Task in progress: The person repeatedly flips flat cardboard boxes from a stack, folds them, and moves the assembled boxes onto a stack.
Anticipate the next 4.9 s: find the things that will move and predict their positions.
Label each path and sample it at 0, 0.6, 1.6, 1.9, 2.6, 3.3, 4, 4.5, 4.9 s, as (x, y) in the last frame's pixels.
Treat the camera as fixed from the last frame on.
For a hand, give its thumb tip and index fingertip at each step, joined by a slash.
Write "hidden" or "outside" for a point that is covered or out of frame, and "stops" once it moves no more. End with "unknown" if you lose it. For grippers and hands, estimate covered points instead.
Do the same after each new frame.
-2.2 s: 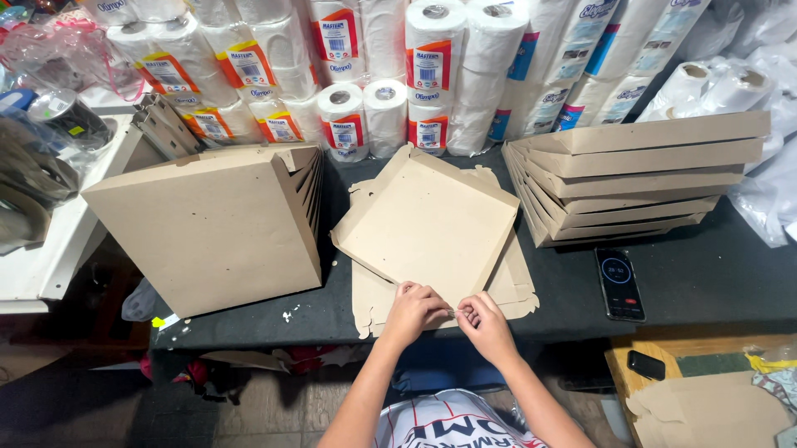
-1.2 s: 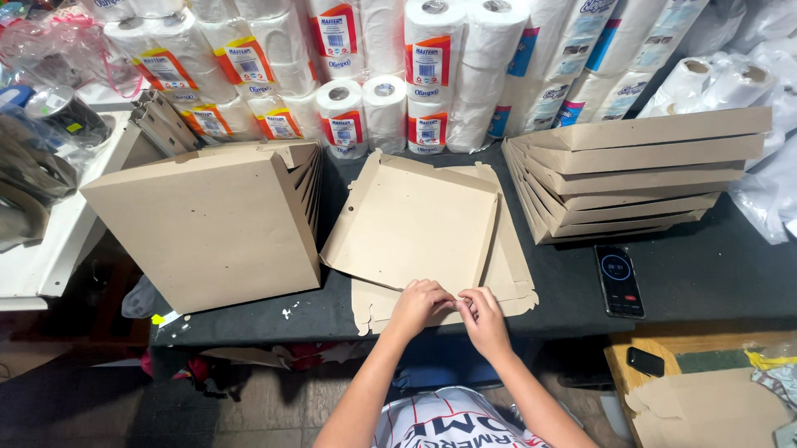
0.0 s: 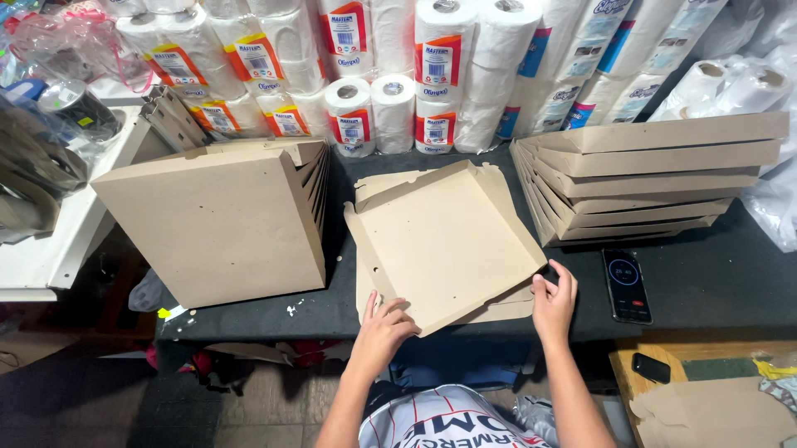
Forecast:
brown cardboard pizza box: (446, 246) (447, 249) (436, 232) (435, 232) (435, 232) (448, 241) (450, 238) (439, 232) (439, 233)
left hand: (412, 331)/(416, 334) (452, 346)/(452, 342) (464, 315)/(465, 315) (469, 319)/(468, 315) (466, 313)/(468, 311) (399, 320)/(403, 311) (435, 326)/(443, 330) (468, 323)/(464, 321) (461, 321)/(465, 317)
right hand: (541, 276)/(549, 262) (487, 315)/(493, 296) (487, 326)/(485, 326) (475, 318)/(482, 319) (481, 308)/(489, 312) (533, 287)/(532, 282) (500, 294)/(520, 265) (470, 333)/(469, 327) (468, 322)/(471, 326)

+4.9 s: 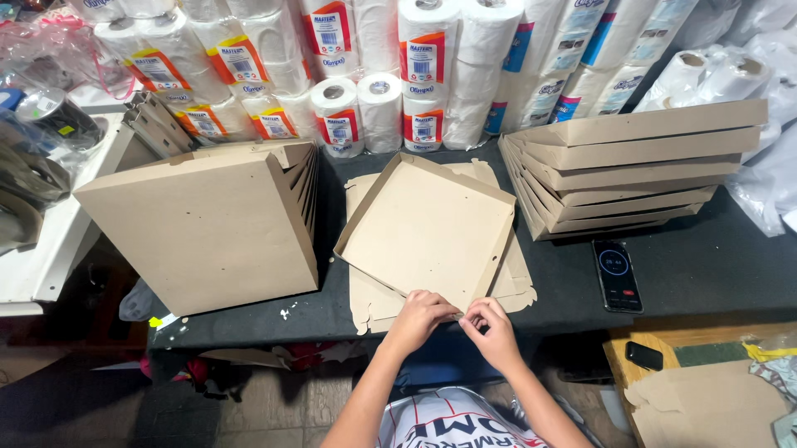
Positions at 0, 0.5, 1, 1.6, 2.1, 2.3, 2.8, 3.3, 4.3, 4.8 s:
brown cardboard pizza box: (430, 230) (428, 228) (429, 229) (442, 237) (445, 274) (434, 266) (412, 249) (359, 257) (225, 253) (220, 255)
left hand: (455, 318)/(458, 314) (451, 314)/(452, 313) (429, 307)/(434, 301) (362, 290)/(343, 257) (349, 298)/(334, 269) (327, 299)/(311, 271) (340, 304)/(317, 276) (306, 329)/(288, 305) (168, 328)/(141, 304) (180, 324)/(147, 306)
right hand: (461, 319)/(465, 323) (451, 314)/(453, 304) (462, 318)/(468, 305) (527, 293)/(535, 300) (574, 288)/(570, 254) (550, 284)/(563, 232) (478, 278)/(483, 255) (434, 280)/(437, 255) (294, 292)/(313, 272) (305, 299)/(329, 270)

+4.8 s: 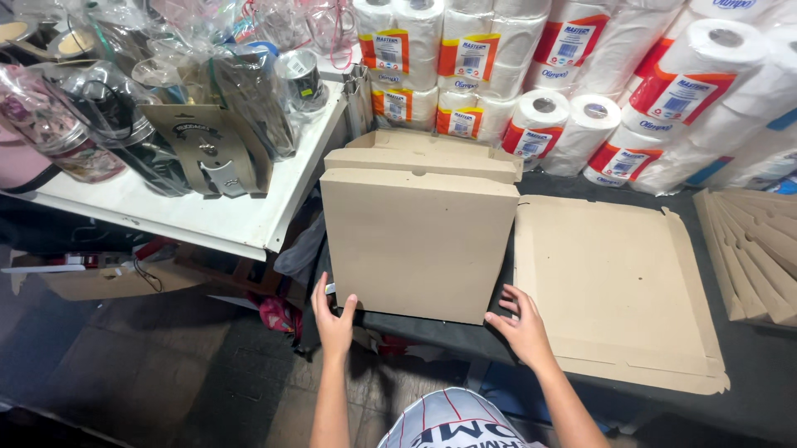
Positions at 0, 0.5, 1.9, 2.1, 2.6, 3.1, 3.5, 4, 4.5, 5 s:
brown cardboard pizza box: (610, 286) (610, 286) (603, 284) (599, 284) (604, 287) (611, 236) (612, 306) (588, 302) (584, 298) (583, 285)
left hand: (354, 298)/(328, 272) (408, 301)/(383, 281) (573, 329)/(549, 305) (585, 333)/(551, 306) (581, 323)/(551, 301) (561, 313)/(548, 277) (608, 343)/(545, 269) (551, 364)/(560, 344) (572, 376)/(576, 369) (585, 355)/(577, 357)
right hand: (485, 312)/(506, 288) (564, 327)/(578, 303) (702, 340)/(711, 329) (703, 339)/(728, 329) (720, 339)/(735, 333) (719, 345)/(750, 322) (708, 336)/(740, 311) (707, 401)/(699, 362) (662, 423)/(669, 402) (678, 385)/(682, 382)

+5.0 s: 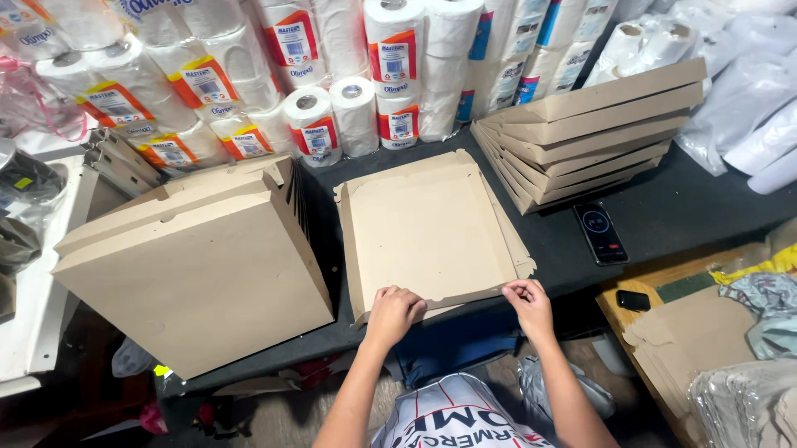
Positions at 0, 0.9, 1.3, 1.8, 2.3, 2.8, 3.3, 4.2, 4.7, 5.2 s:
left hand: (425, 303)/(423, 307) (426, 306)/(426, 306) (385, 333)/(394, 335) (430, 321)/(434, 324) (457, 312)/(456, 314) (453, 312)/(455, 311) (451, 308)/(456, 307) (416, 298)/(415, 299) (423, 293)/(421, 293) (434, 301)/(433, 301)
right hand: (506, 287)/(509, 283) (511, 278)/(511, 270) (528, 263)/(521, 260) (491, 279)/(505, 258) (460, 313)/(463, 303) (456, 311)/(463, 300) (457, 307)/(460, 299) (475, 322)/(484, 304) (491, 325)/(499, 302) (489, 305)/(498, 296)

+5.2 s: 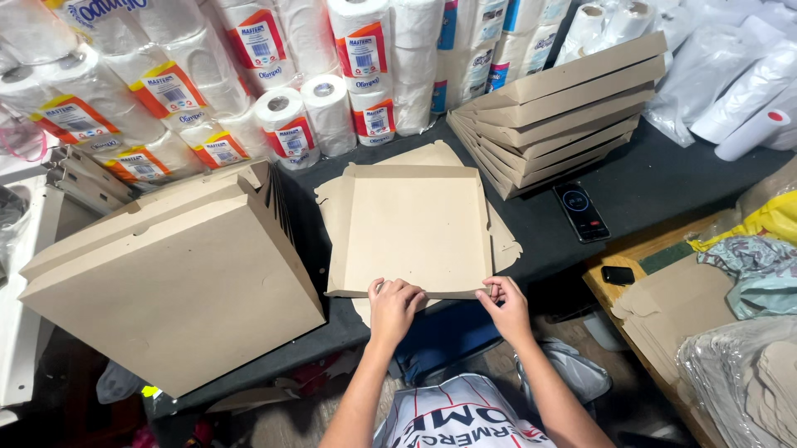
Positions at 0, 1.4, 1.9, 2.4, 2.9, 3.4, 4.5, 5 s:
brown cardboard pizza box: (412, 233) (420, 232) (400, 220) (404, 217) (407, 215) (413, 221) (423, 228) (412, 223)
left hand: (422, 294)/(421, 294) (420, 328)/(422, 324) (449, 294)/(453, 291) (476, 268)/(477, 265) (472, 272)/(472, 268) (484, 266)/(482, 264) (436, 310)/(448, 313) (476, 286)/(473, 287)
right hand: (476, 293)/(485, 283) (514, 218)/(517, 214) (462, 257)/(467, 235) (478, 261)/(480, 260) (479, 262)/(486, 249) (490, 255)/(489, 248) (504, 226)/(508, 215) (475, 280)/(474, 265)

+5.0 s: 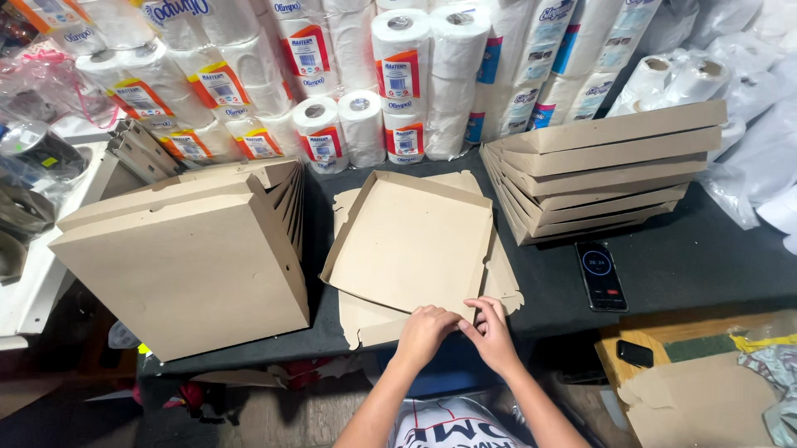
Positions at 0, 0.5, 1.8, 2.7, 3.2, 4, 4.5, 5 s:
brown cardboard pizza box: (412, 246) (412, 245) (425, 247) (428, 267) (417, 305) (405, 278) (313, 292) (124, 137)
left hand: (461, 325)/(458, 325) (457, 323)/(455, 323) (407, 320)/(412, 310) (351, 325)/(339, 302) (311, 351)/(281, 318) (302, 342)/(286, 318) (84, 363)/(37, 334) outside
right hand: (463, 319)/(466, 302) (462, 322)/(464, 309) (498, 294)/(500, 283) (544, 281)/(532, 255) (520, 309)/(534, 260) (471, 286)/(477, 253) (447, 220)/(434, 196) (267, 144)/(271, 127)

